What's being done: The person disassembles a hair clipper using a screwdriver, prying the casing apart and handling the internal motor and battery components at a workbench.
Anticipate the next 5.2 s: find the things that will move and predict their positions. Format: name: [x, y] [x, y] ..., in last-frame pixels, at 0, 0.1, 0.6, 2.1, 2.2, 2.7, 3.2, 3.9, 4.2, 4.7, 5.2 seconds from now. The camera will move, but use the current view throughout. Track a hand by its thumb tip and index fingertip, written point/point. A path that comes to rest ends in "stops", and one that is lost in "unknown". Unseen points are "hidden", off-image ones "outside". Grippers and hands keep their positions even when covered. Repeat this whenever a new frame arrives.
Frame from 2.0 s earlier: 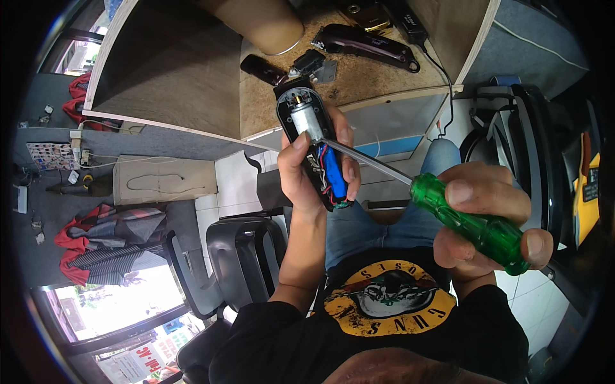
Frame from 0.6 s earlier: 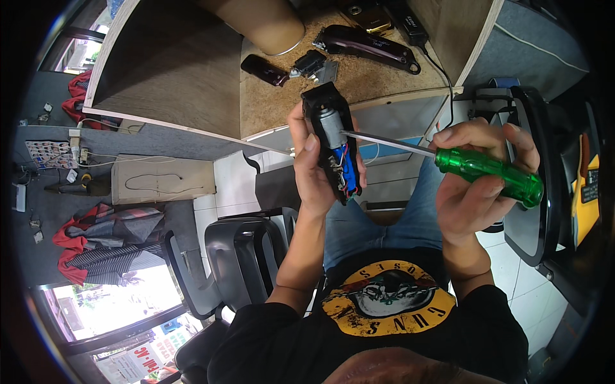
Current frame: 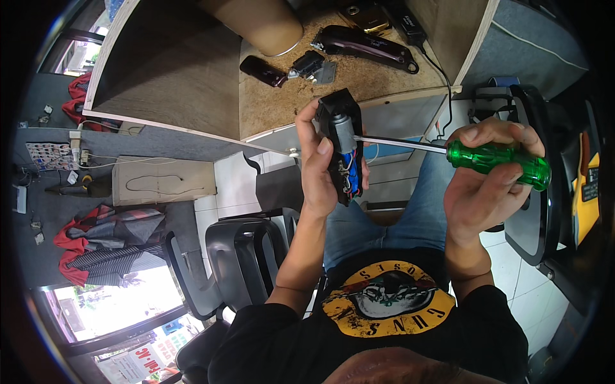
open black hair clipper body with blue battery: [342, 147] [342, 147] [345, 148] [336, 144] [337, 144] [346, 143] [346, 137] [383, 177] [386, 182] [384, 177] [339, 164]
green-handled screwdriver: [466, 155] [466, 155] [468, 153] [489, 156] [440, 144] [390, 149] [389, 144] [414, 186] [418, 188] [411, 192] [398, 174]
small silver cylindrical motor: [344, 133] [344, 134] [349, 135] [336, 128] [338, 129] [351, 134] hidden hidden hidden hidden [376, 160]
left hand: [324, 141]/[316, 98] [326, 142]/[317, 97] [334, 140]/[323, 98] [316, 131]/[314, 98] [322, 133]/[315, 98] [339, 139]/[317, 102] [351, 143]/[317, 100] [393, 200]/[369, 140] [394, 205]/[371, 145] [394, 202]/[368, 145] [309, 149]/[329, 130]
right hand: [514, 177]/[510, 115] [514, 176]/[512, 117] [517, 177]/[514, 118] [464, 146]/[462, 123] [400, 142]/[414, 133] [355, 158]/[365, 138] [356, 160]/[362, 138] [385, 195]/[392, 168] [391, 194]/[397, 168] [383, 196]/[395, 172] [366, 179]/[375, 169]

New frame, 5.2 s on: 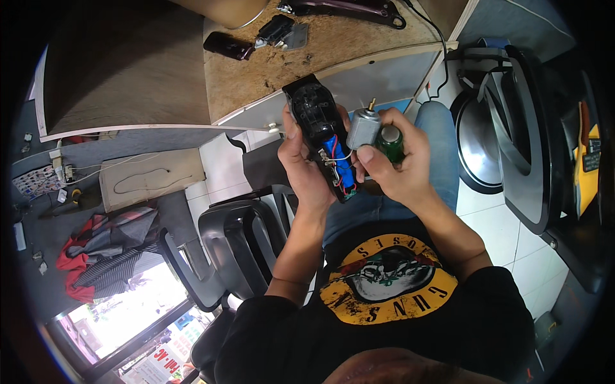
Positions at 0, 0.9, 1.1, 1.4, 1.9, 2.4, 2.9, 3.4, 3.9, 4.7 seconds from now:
open black hair clipper body with blue battery: [322, 137] [311, 144] [305, 145] [319, 137] [344, 136] [338, 127] [336, 128] [345, 135] [349, 141] [348, 143]
green-handled screwdriver: [391, 144] [408, 182] [403, 183] [403, 158] [398, 156] [400, 157] [402, 159] [414, 132] [410, 133] [398, 131]
small silver cylindrical motor: [364, 130] [375, 173] [370, 175] [375, 142] [378, 113] [384, 118] [386, 123] [384, 121] [360, 116] [351, 121]
left hand: [285, 124]/[308, 100] [275, 162]/[304, 94] [254, 162]/[318, 111] [274, 137]/[307, 92] [317, 107]/[327, 94] [369, 130]/[313, 82] [368, 147]/[308, 83] [291, 118]/[330, 88] [308, 112]/[347, 95] [306, 113]/[345, 97]
right hand: [355, 152]/[365, 139] [358, 188]/[376, 153] [353, 199]/[375, 155] [363, 173]/[374, 144] [399, 111]/[386, 150] [402, 124]/[378, 144] [402, 126]/[378, 145] [394, 135]/[379, 129] [370, 132]/[372, 108] [365, 128]/[366, 108]

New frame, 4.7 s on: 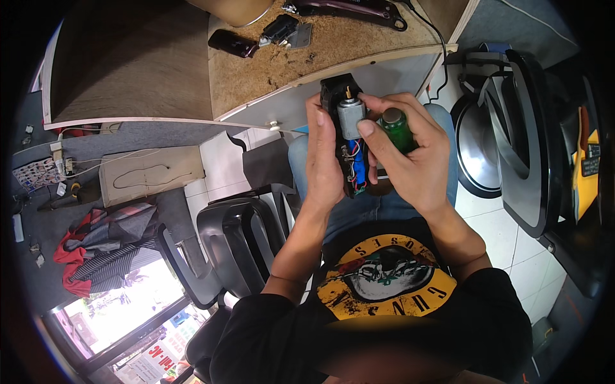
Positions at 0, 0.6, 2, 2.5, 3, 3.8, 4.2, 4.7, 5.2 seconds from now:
green-handled screwdriver: [398, 131] [397, 127] [391, 117] [392, 117] [391, 125] [393, 135] [393, 139] [392, 136] [397, 129]
small silver cylindrical motor: [352, 119] [352, 117] [347, 117] [345, 115] [344, 116] [348, 123] [351, 124] [358, 123] [367, 121]
left hand: [308, 111]/[346, 96] [369, 128]/[349, 101] [340, 120]/[370, 130] [340, 118]/[370, 129] [336, 119]/[365, 134] [360, 128]/[348, 103] [333, 124]/[346, 103] [311, 125]/[346, 103] [329, 119]/[331, 101]
right hand: [365, 126]/[367, 107] [367, 125]/[365, 105] [363, 117]/[365, 116] [364, 116]/[364, 114] [365, 126]/[356, 107] [370, 141]/[358, 105] [367, 145]/[357, 107] [356, 146]/[368, 107] [368, 136]/[379, 103]

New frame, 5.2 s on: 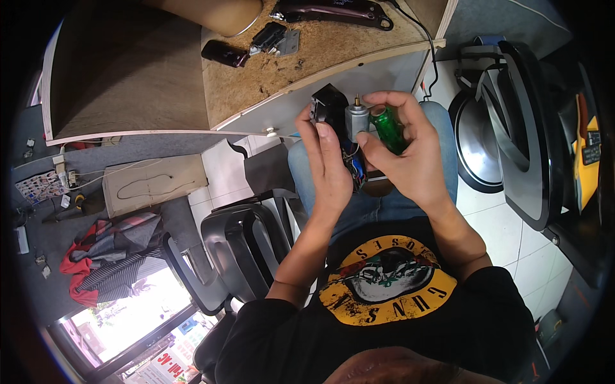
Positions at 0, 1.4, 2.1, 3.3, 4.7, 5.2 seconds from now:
open black hair clipper body with blue battery: [343, 140] [343, 140] [347, 141] [359, 168] stops
small silver cylindrical motor: [357, 123] [350, 122] [351, 120] [365, 133] [373, 136] [371, 141]
left hand: [320, 124]/[322, 105] [317, 126]/[329, 102] [323, 126]/[335, 104] [349, 119]/[368, 127] [357, 127]/[376, 136] [353, 127]/[378, 137]
right hand: [360, 138]/[369, 105] [363, 136]/[362, 109] [361, 136]/[362, 110] [370, 151]/[380, 123] [371, 156]/[385, 130] [373, 157]/[385, 135]

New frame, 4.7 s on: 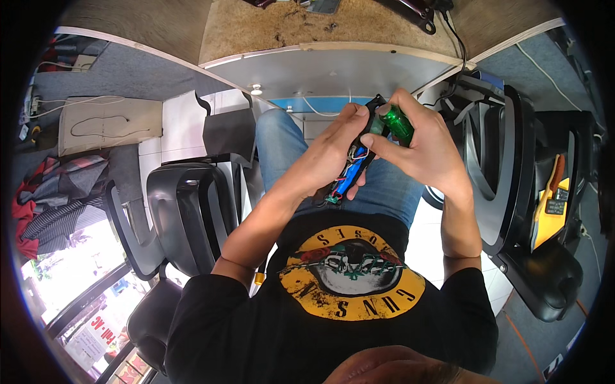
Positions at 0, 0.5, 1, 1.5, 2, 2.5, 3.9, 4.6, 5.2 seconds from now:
open black hair clipper body with blue battery: [356, 156] [352, 157] [356, 155] [357, 154] [365, 148] [396, 148] [385, 145] [383, 142] [386, 132]
green-handled screwdriver: [398, 125] [396, 131] [415, 134] [402, 132] [398, 146] [419, 177] [431, 171] [417, 160] [416, 161]
small silver cylindrical motor: [376, 124] [372, 128] [378, 128] [374, 127] [373, 127] hidden [393, 146] hidden hidden
left hand: [365, 110]/[374, 125] [361, 109]/[377, 127] [363, 100]/[385, 142] [356, 104]/[376, 116] [359, 106]/[374, 108] [408, 180]/[396, 105] [399, 187]/[390, 116] [395, 184]/[382, 109] [391, 178]/[374, 95]
right hand: [368, 143]/[389, 122] [369, 145]/[388, 126] [388, 149]/[395, 116] [388, 148]/[387, 110] [385, 148]/[395, 112] [391, 163]/[407, 142] [394, 160]/[403, 136] [384, 158]/[398, 131] [378, 151]/[400, 129]

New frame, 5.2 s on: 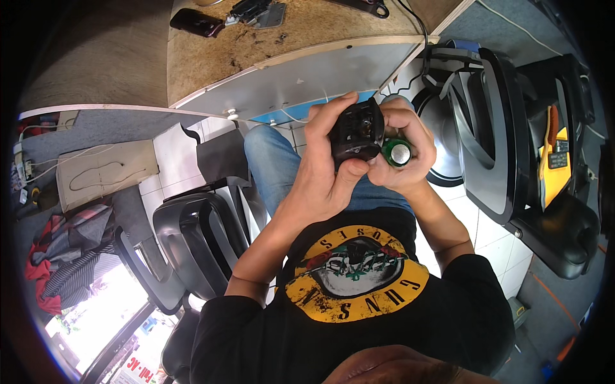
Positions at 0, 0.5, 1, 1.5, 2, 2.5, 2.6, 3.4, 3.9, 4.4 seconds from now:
open black hair clipper body with blue battery: [357, 132] [354, 131] [325, 123] [312, 140] [317, 141] [329, 151] [330, 150] [295, 136] stops
green-handled screwdriver: [397, 153] [394, 155] [355, 118] [340, 123] [377, 103] [376, 113] [377, 114] [406, 109] stops
small silver cylindrical motor: hidden hidden [331, 106] [321, 110] [323, 110] [334, 114] [336, 116] [294, 108] stops
left hand: [370, 179]/[339, 96] [372, 172]/[342, 97] [315, 116]/[318, 94] [294, 122]/[299, 96] [295, 120]/[336, 113] [304, 121]/[340, 111] [302, 122]/[343, 117] [263, 115]/[290, 85] [264, 121]/[307, 95] [266, 120]/[284, 83]
right hand: [357, 151]/[374, 123] [356, 151]/[372, 127] [331, 125]/[345, 110] [321, 128]/[340, 114] [346, 104]/[345, 105] [350, 132]/[346, 100] [353, 134]/[346, 100] [372, 117]/[368, 94] [376, 113]/[373, 94] [371, 110]/[370, 93]

